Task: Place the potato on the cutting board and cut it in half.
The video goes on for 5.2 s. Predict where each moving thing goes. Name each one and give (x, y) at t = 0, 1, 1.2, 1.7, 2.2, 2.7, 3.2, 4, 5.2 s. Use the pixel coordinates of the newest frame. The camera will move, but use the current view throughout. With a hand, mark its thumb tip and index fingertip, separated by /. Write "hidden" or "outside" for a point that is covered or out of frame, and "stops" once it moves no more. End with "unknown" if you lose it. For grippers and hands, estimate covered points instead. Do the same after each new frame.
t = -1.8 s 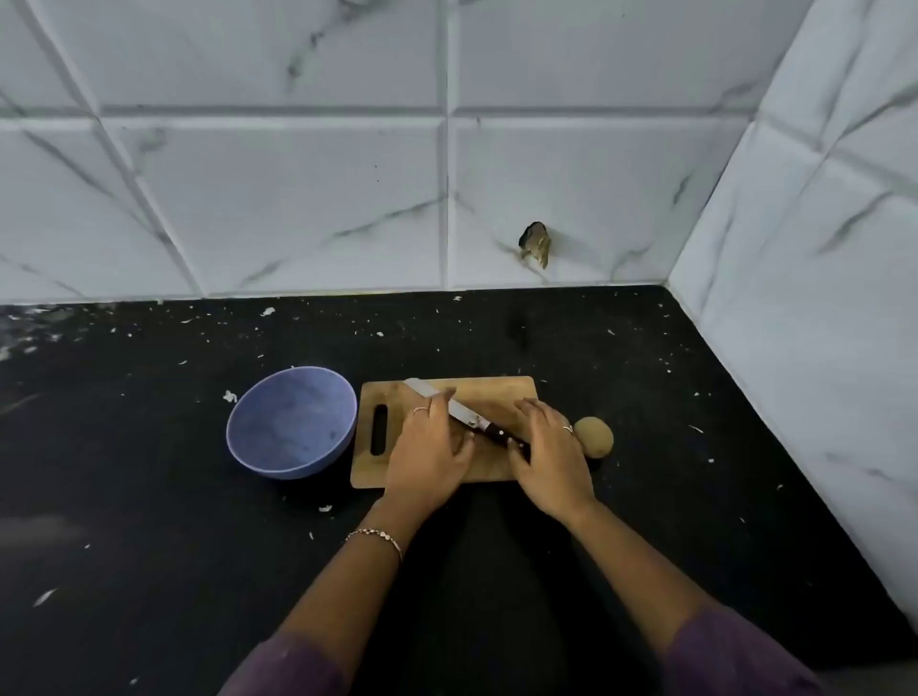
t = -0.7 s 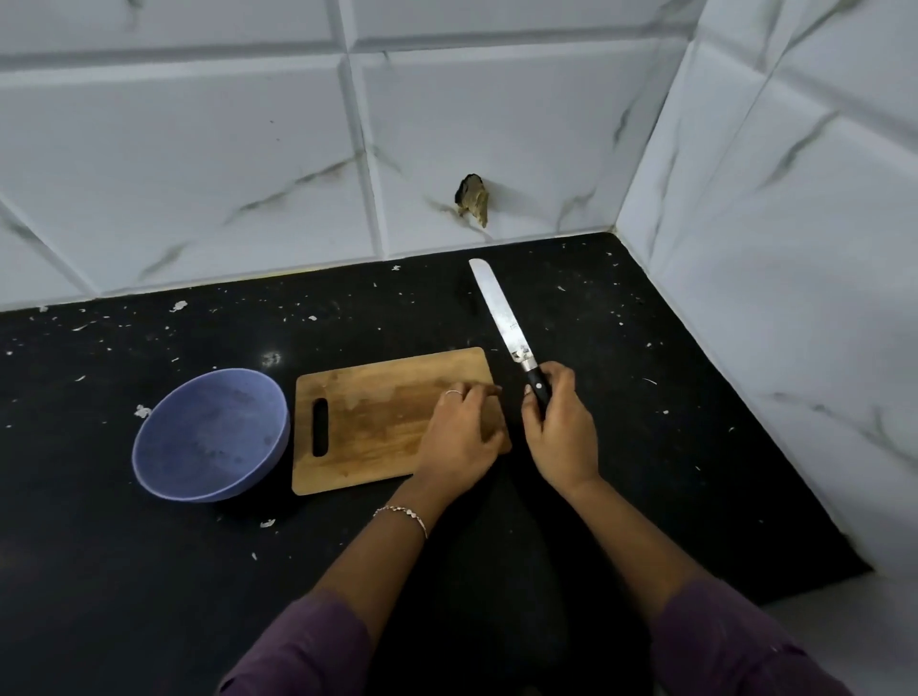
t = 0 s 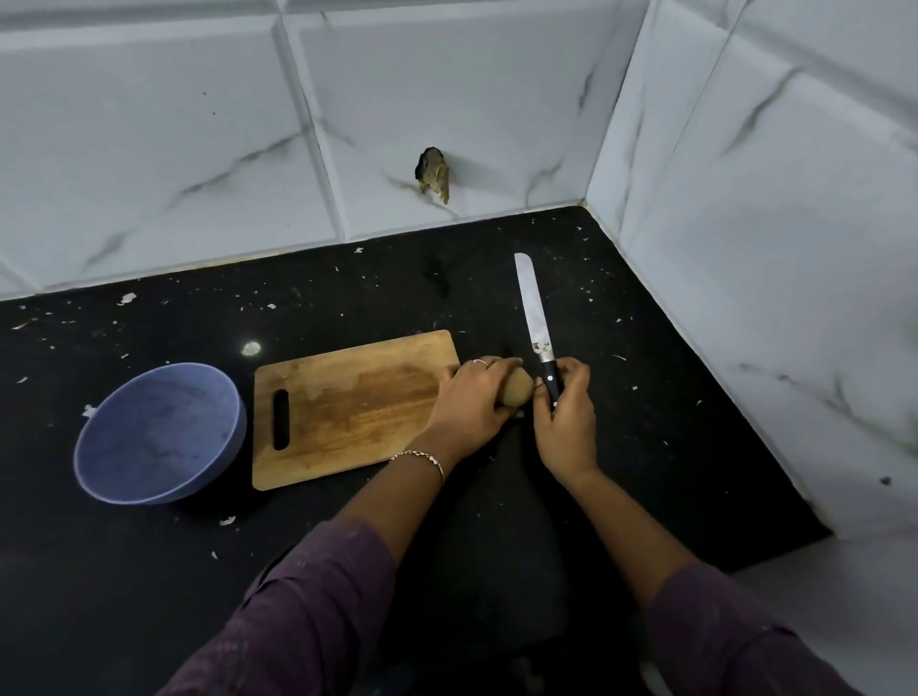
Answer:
knife with black handle: (539, 333) (376, 353) (388, 352) (389, 374) (391, 403) (384, 426) (370, 451) (369, 480) (367, 495)
potato: (515, 387) (332, 406) (331, 409) (339, 431) (352, 449) (370, 437) (367, 446) stops
wooden cutting board: (359, 408) (359, 408) (361, 406) (369, 425) (372, 439) stops
left hand: (519, 407)/(517, 353) (357, 424)/(321, 382) (355, 426)/(318, 383) (367, 446)/(328, 404) (375, 461)/(340, 411) (388, 456)/(352, 397) (379, 453)/(351, 412) (379, 441)/(352, 406) (375, 435)/(354, 402)
right hand: (540, 383)/(553, 365) (408, 398)/(412, 380) (415, 395)/(420, 376) (418, 417)/(422, 400) (424, 443)/(424, 421) (413, 473)/(411, 431) (406, 494)/(396, 454) (403, 497)/(382, 465) (393, 507)/(376, 475)

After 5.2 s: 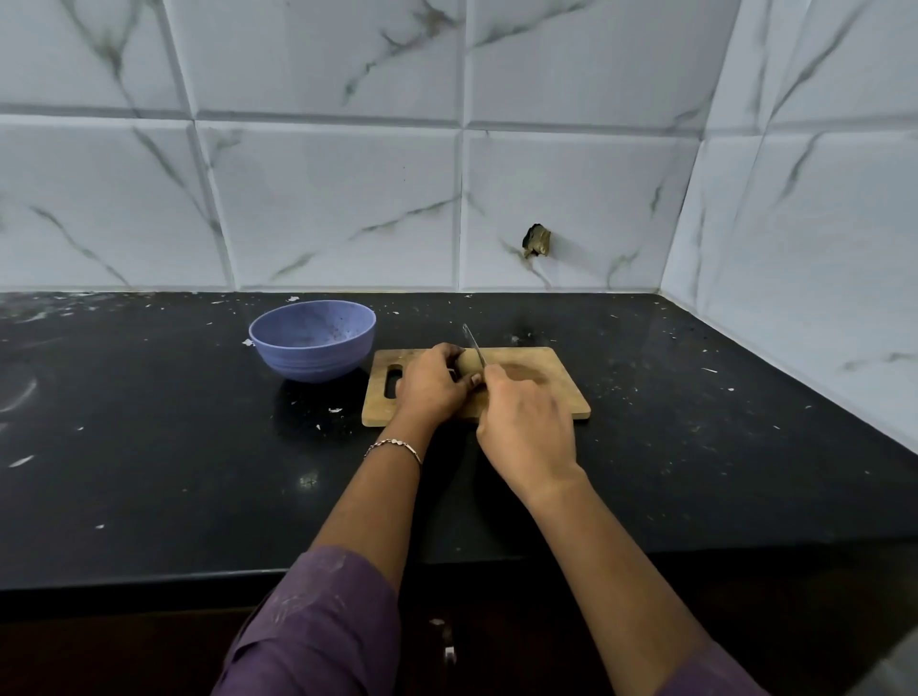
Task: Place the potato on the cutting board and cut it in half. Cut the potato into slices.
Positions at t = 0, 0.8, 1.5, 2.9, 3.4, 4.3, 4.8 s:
knife with black handle: (479, 356) (476, 364) (477, 372) (507, 335) (513, 333) (526, 326) (513, 333)
potato: (472, 364) (469, 365) (478, 363) (505, 363) (505, 363) (514, 360) (480, 367)
potato half: hidden hidden (463, 361) hidden (403, 364) (393, 366) (393, 366)
left hand: (475, 375)/(460, 351) (475, 366)/(452, 353) (470, 369)/(453, 346) (404, 373)/(381, 350) (388, 372)/(390, 335) (524, 364)/(498, 331) (494, 383)/(472, 353)
right hand: (495, 392)/(483, 364) (491, 403)/(481, 370) (488, 408)/(473, 369) (519, 361)/(516, 348) (525, 365)/(524, 345) (536, 356)/(535, 335) (525, 366)/(525, 342)

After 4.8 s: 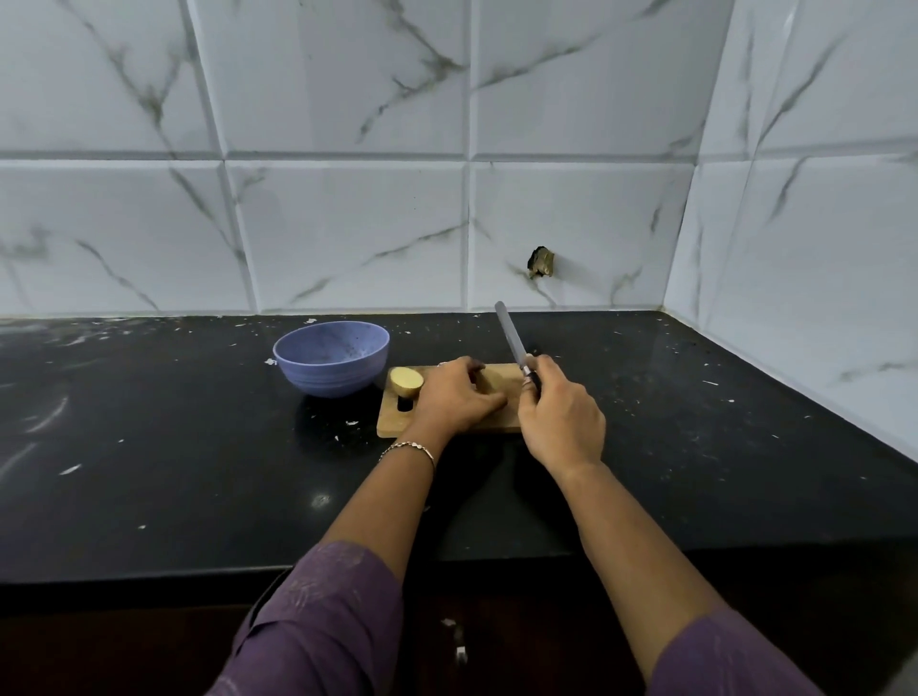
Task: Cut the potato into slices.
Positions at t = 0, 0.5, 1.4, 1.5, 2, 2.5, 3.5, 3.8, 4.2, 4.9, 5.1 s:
knife with black handle: (518, 349) (510, 360) (500, 370) (499, 370) (503, 371) (503, 371) (495, 379) (486, 381) stops
left hand: (501, 396)/(480, 368) (495, 396)/(484, 365) (492, 393)/(481, 360) (493, 392)/(481, 358) (496, 388)/(487, 361) (495, 388)/(484, 361) (493, 387)/(485, 364) stops
right hand: (529, 379)/(529, 357) (525, 388)/(520, 364) (514, 393)/(511, 372) (515, 393)/(512, 373) (515, 392)/(512, 378) (516, 393)/(512, 374) (509, 406)/(506, 397) (506, 405)/(500, 392) (508, 411)/(499, 394) (506, 416)/(500, 396) (511, 413)/(500, 383)

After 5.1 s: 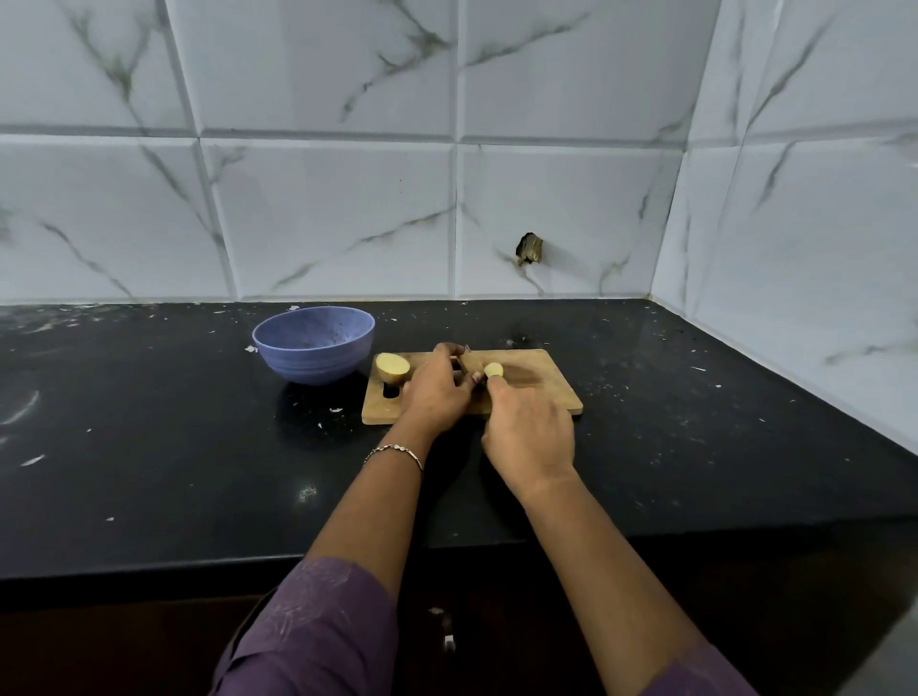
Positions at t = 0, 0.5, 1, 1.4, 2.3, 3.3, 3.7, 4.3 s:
knife with black handle: (478, 372) (486, 357) (484, 355) (484, 356) (482, 356) (477, 351) (477, 358) (471, 362)
right hand: (500, 398)/(488, 369) (504, 393)/(495, 363) (495, 381)/(494, 356) (496, 384)/(495, 360) (493, 384)/(494, 361) (486, 382)/(482, 355) (492, 390)/(486, 361) (485, 390)/(477, 361)

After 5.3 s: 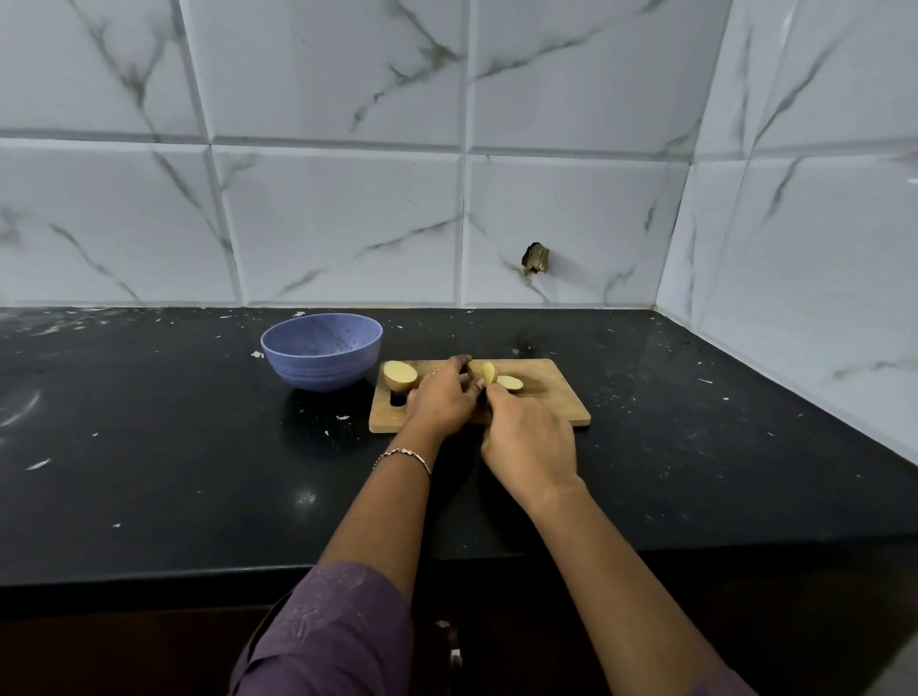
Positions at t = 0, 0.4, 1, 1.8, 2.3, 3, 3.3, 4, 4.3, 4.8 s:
knife with black handle: (482, 383) (473, 381) (490, 352) (488, 362) (484, 361) (479, 363) (483, 360) (492, 354) (488, 357) (483, 354)
left hand: (480, 376)/(466, 352) (470, 376)/(460, 356) (490, 382)/(474, 356) (481, 374)/(467, 355) (481, 377)/(470, 357) (474, 377)/(474, 367) (480, 377)/(473, 357) (477, 365)/(464, 352) (458, 365)/(459, 357) (456, 355)/(457, 355)
right hand: (495, 407)/(485, 374) (495, 397)/(476, 368) (503, 385)/(502, 362) (499, 390)/(499, 374) (498, 385)/(495, 376) (496, 395)/(488, 379) (499, 386)/(494, 375) (502, 374)/(503, 369) (496, 378)/(496, 372) (494, 379)/(492, 370)

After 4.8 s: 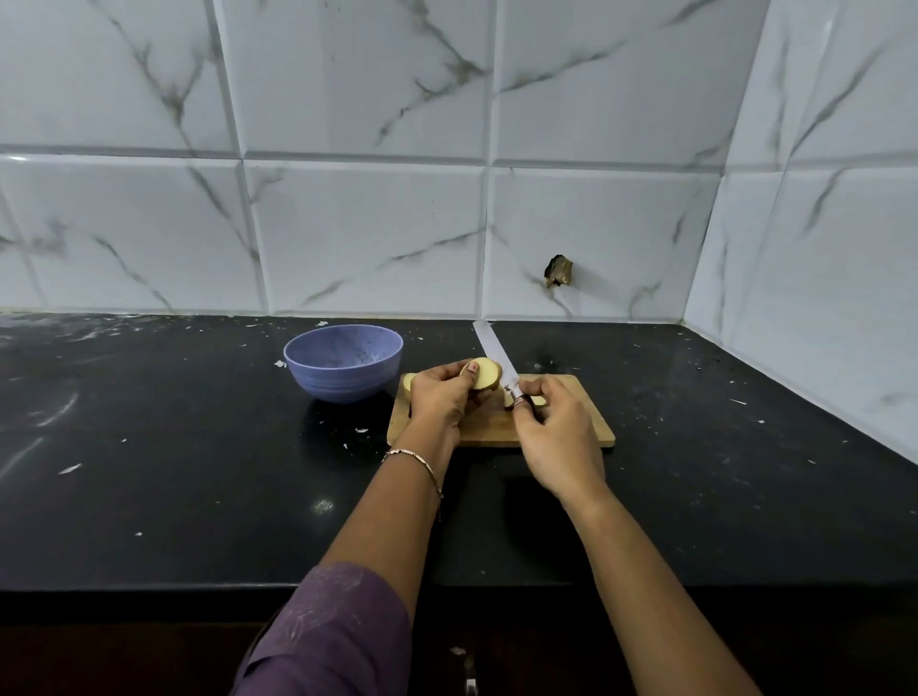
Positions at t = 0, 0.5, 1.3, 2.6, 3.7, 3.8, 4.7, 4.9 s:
knife with black handle: (505, 370) (500, 369) (496, 372) (490, 377) (521, 360) (529, 355) (560, 359) (566, 366)
potato: (483, 375) (486, 373) (494, 368) (501, 373) (475, 369) (481, 370) (448, 403) (450, 406)
left hand: (477, 370)/(478, 370) (477, 365)/(478, 364) (479, 367)/(484, 373) (485, 369)/(496, 375) (476, 373)/(473, 368) (479, 374)/(478, 367) (453, 404)/(427, 384) (456, 401)/(423, 382)
right hand: (516, 396)/(514, 387) (514, 392)/(510, 386) (507, 393)/(508, 386) (504, 396)/(504, 394) (528, 379)/(533, 371) (538, 378)/(544, 369) (565, 388)/(572, 383) (571, 387)/(574, 388)

